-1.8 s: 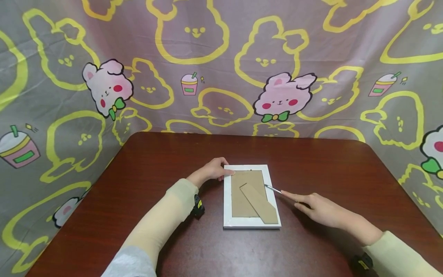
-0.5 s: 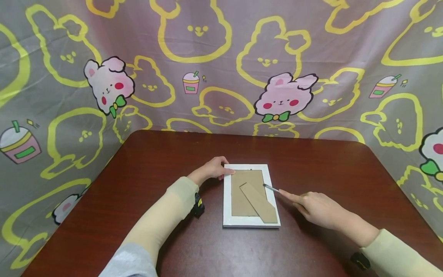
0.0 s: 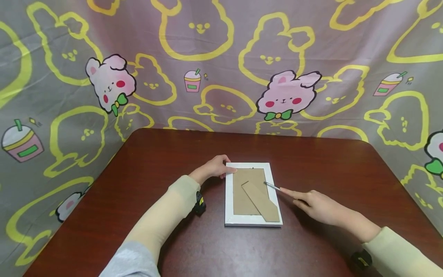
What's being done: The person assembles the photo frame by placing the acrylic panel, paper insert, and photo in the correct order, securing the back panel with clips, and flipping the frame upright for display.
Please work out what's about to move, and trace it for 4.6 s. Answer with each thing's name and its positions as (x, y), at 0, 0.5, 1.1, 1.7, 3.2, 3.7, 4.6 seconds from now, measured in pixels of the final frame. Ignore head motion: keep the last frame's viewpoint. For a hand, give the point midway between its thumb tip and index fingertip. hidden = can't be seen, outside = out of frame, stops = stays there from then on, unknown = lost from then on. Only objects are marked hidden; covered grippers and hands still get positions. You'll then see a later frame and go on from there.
screwdriver with black and yellow handle: (302, 199) (306, 199) (304, 199) (305, 197) (303, 176) (296, 164) (289, 167)
right hand: (287, 197) (291, 197) (289, 197) (289, 195) (288, 174) (279, 161) (272, 165)

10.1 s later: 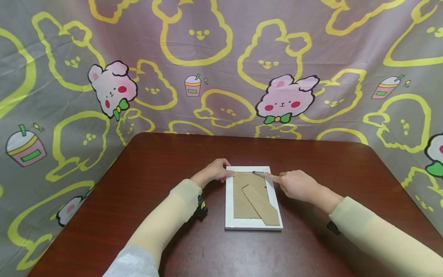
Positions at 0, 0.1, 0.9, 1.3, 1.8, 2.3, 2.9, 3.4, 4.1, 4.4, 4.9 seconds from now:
screwdriver with black and yellow handle: (286, 182) (286, 183) (292, 180) (292, 178) (284, 181) (271, 188) (268, 190) (268, 189) (268, 190) (269, 191) (271, 193)
right hand: (272, 179) (273, 179) (277, 177) (276, 175) (269, 180) (260, 190) (258, 194) stops

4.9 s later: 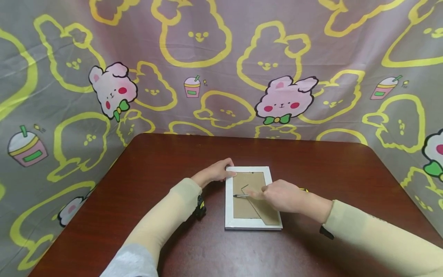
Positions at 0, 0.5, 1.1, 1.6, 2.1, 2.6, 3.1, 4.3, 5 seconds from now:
screwdriver with black and yellow handle: (271, 193) (271, 196) (277, 195) (297, 197) (307, 214) (298, 223) (294, 221) stops
right hand: (259, 195) (259, 197) (262, 193) (283, 193) (289, 213) (284, 221) (282, 221) (280, 222) (282, 217)

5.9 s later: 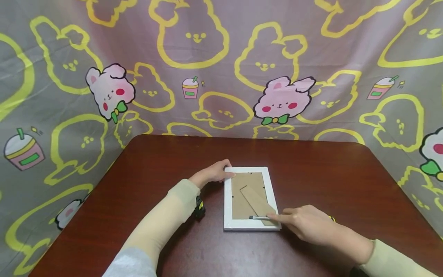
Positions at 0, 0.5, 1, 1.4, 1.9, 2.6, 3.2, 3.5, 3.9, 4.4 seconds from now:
screwdriver with black and yellow handle: (291, 219) (300, 203) (304, 182) (311, 177) (313, 179) (313, 183) stops
right hand: (275, 219) (282, 197) (294, 179) (304, 174) (308, 174) (307, 178) (308, 179) (307, 179) (308, 180) (309, 175)

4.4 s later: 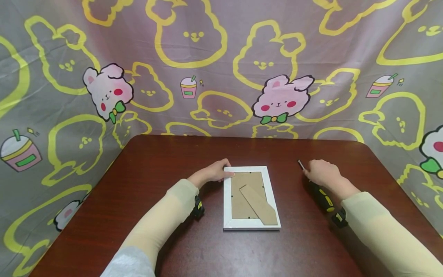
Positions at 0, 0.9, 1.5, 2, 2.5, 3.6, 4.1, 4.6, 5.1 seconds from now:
left hand: (232, 173) (232, 173) (232, 173) (232, 173) (232, 172) (226, 183) stops
right hand: (308, 174) (294, 171) (275, 175) (267, 176) (264, 180) (264, 180) (265, 180) stops

